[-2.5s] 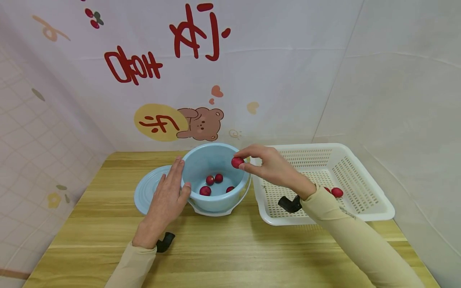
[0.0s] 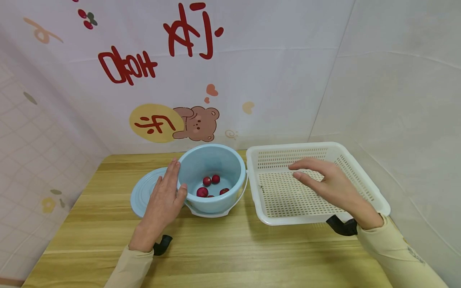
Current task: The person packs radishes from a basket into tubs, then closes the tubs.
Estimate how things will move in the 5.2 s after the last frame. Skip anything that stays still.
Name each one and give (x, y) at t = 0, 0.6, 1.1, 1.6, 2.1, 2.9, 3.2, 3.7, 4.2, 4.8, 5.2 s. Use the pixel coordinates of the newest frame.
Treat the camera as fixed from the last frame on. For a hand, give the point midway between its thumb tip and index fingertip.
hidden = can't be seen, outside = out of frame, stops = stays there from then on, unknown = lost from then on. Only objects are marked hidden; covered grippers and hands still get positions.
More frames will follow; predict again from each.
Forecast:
red radish: (321, 182) (321, 182) (321, 182) (321, 182) (321, 182) (320, 183) (320, 183) (321, 183) (320, 180) (318, 170) (316, 165)
right hand: (294, 174) (315, 168) (326, 165) (318, 164) (316, 174) (316, 183) (318, 185) (321, 188) (320, 185) (319, 175) (320, 168)

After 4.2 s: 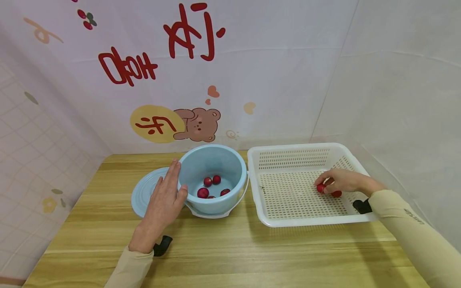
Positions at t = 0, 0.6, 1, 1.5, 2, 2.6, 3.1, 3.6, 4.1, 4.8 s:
red radish: (321, 188) (320, 179) (319, 174) (322, 166) (320, 159) (309, 153) (293, 150) (266, 156) (245, 162) (228, 168)
right hand: (322, 190) (321, 181) (322, 174) (325, 167) (324, 160) (313, 155) (297, 151) (268, 157) (246, 163) (228, 170)

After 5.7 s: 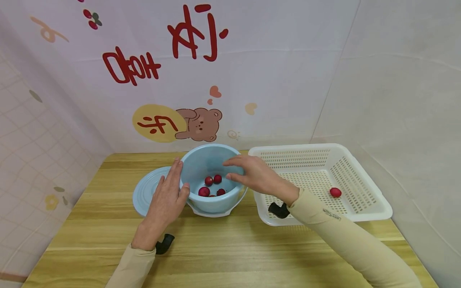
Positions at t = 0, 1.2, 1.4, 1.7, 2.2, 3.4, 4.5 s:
red radish: (335, 192) hidden hidden hidden hidden (336, 190) (324, 196)
right hand: (225, 173) (284, 176) (293, 176) (305, 178) (322, 181) (326, 188) (324, 196)

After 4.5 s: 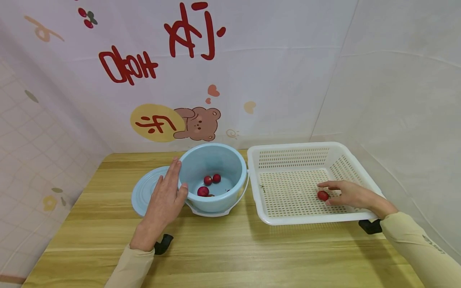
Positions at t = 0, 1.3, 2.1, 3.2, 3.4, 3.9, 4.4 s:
red radish: (323, 195) (323, 198) (322, 189) (319, 182) (316, 180) (299, 174) (278, 168)
right hand: (323, 195) (322, 200) (324, 191) (323, 183) (319, 182) (303, 176) (281, 170)

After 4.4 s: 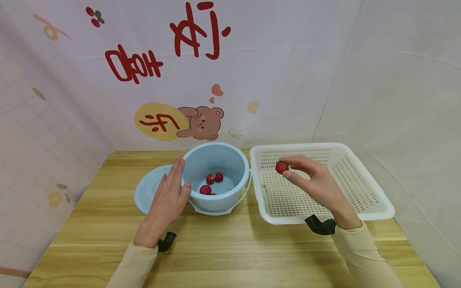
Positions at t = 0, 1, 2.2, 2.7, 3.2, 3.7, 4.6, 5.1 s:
red radish: (282, 167) (243, 168) (228, 180) stops
round light blue lid: (151, 189) (151, 189) (151, 189) (151, 189) (151, 189) (162, 190) (156, 196) (152, 201)
right hand: (284, 170) (243, 168) (229, 174) (232, 180) (208, 202) (186, 217) (157, 212) (157, 196)

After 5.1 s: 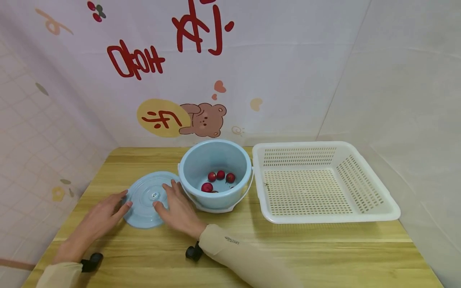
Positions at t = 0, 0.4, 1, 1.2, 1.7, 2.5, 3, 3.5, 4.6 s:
round light blue lid: (153, 199) (152, 199) (145, 204) (142, 206) (135, 207) (128, 203) (126, 200) (138, 194) (176, 186)
left hand: (127, 199) (124, 198) (114, 196) (111, 195) (108, 197) (95, 197) (91, 193) (96, 186) (124, 179)
right hand: (158, 194) (166, 188) (166, 194) (166, 196) (161, 198) (152, 197) (152, 195) (163, 191) (204, 182)

